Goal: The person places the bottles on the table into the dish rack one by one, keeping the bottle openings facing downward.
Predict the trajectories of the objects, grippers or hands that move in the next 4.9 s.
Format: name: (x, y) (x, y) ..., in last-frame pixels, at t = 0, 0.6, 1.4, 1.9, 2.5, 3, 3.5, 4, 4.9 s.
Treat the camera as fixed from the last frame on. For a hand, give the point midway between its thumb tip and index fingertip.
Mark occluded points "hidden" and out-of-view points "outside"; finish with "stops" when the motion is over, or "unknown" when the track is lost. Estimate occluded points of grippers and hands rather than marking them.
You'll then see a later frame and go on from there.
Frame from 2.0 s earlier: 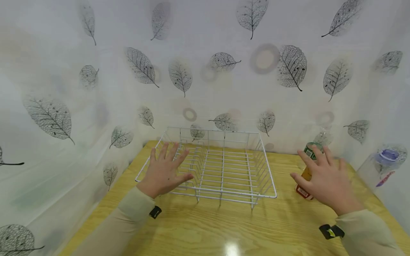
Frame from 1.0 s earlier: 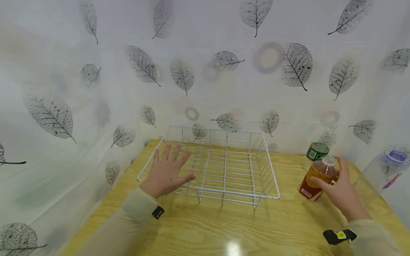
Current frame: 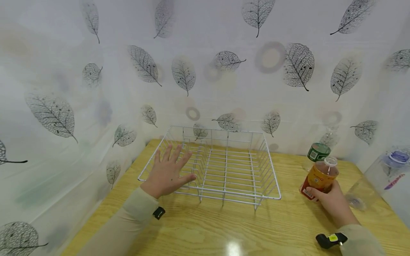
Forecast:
red and orange labeled tea bottle: (319, 179) (316, 175) (289, 156) (262, 157) (242, 162) (232, 164) (232, 164) (231, 165) (232, 155)
right hand: (316, 180) (314, 178) (290, 159) (267, 161) (248, 163) (237, 166) (235, 166) (234, 167) (247, 149)

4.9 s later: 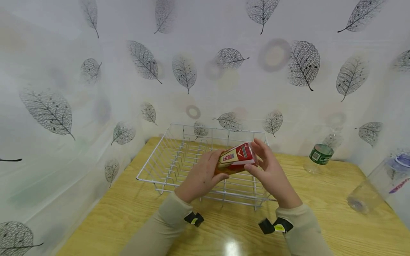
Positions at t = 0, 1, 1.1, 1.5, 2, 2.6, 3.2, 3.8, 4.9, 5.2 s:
red and orange labeled tea bottle: (234, 159) (240, 159) (241, 160) (241, 160) (252, 160) (256, 161) (258, 161) (258, 159) (239, 132) (233, 128)
left hand: (227, 163) (234, 164) (235, 165) (233, 166) (207, 160) (169, 153) (153, 153) (152, 159) unknown
right hand: (250, 151) (246, 151) (244, 152) (245, 154) (255, 149) (258, 148) (259, 147) (261, 146) (242, 121) (235, 117)

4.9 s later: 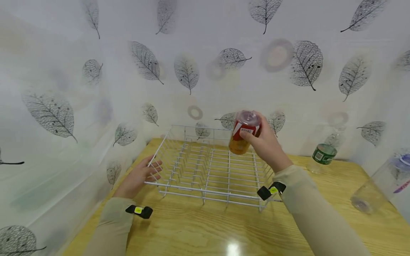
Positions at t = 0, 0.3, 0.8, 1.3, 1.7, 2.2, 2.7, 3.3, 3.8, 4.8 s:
red and orange labeled tea bottle: (243, 133) (237, 128) (228, 129) (226, 133) stops
right hand: (246, 121) (238, 117) (229, 117) (229, 121) (228, 121) (232, 122) (240, 119) unknown

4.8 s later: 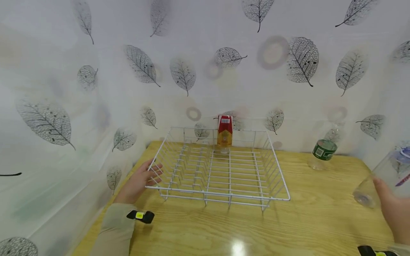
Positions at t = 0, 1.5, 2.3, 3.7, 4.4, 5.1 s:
clear Ganten bottle with purple neck: (386, 178) (388, 176) (386, 175) (352, 151) (320, 144) (285, 148)
left hand: (154, 164) (155, 164) (155, 164) (153, 163) (155, 162) (161, 156)
right hand: (407, 170) (379, 187) (372, 184) (345, 165) (318, 163) (291, 162)

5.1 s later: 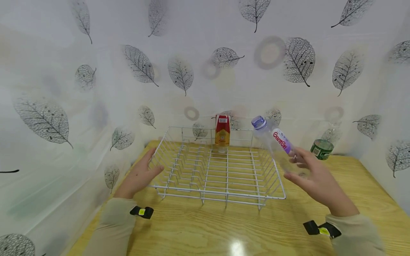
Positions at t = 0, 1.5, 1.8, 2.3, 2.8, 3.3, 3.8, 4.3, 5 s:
clear Ganten bottle with purple neck: (281, 147) (241, 156) (235, 158) (233, 161) (233, 163) (231, 165) (230, 164) (230, 159) (233, 156)
left hand: (158, 155) (208, 156) (219, 157) (230, 163) (229, 163) (225, 166) (223, 165) (220, 161) (224, 161)
right hand: (287, 161) (255, 160) (250, 161) (244, 162) (243, 164) (240, 166) (238, 164) (249, 149) (257, 143)

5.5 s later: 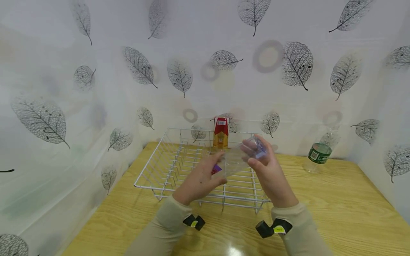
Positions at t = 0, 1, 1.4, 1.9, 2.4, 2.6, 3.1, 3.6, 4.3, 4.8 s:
clear Ganten bottle with purple neck: (235, 159) (240, 161) (242, 161) (245, 160) (246, 160) (247, 159) (247, 159) (250, 160) (256, 162) (253, 154)
left hand: (227, 166) (235, 169) (230, 167) (204, 160) (175, 158) (166, 159) (151, 158) (147, 163) stops
right hand: (251, 145) (249, 147) (252, 146) (256, 145) (257, 144) (258, 143) (258, 144) (260, 144) (262, 145) (255, 136)

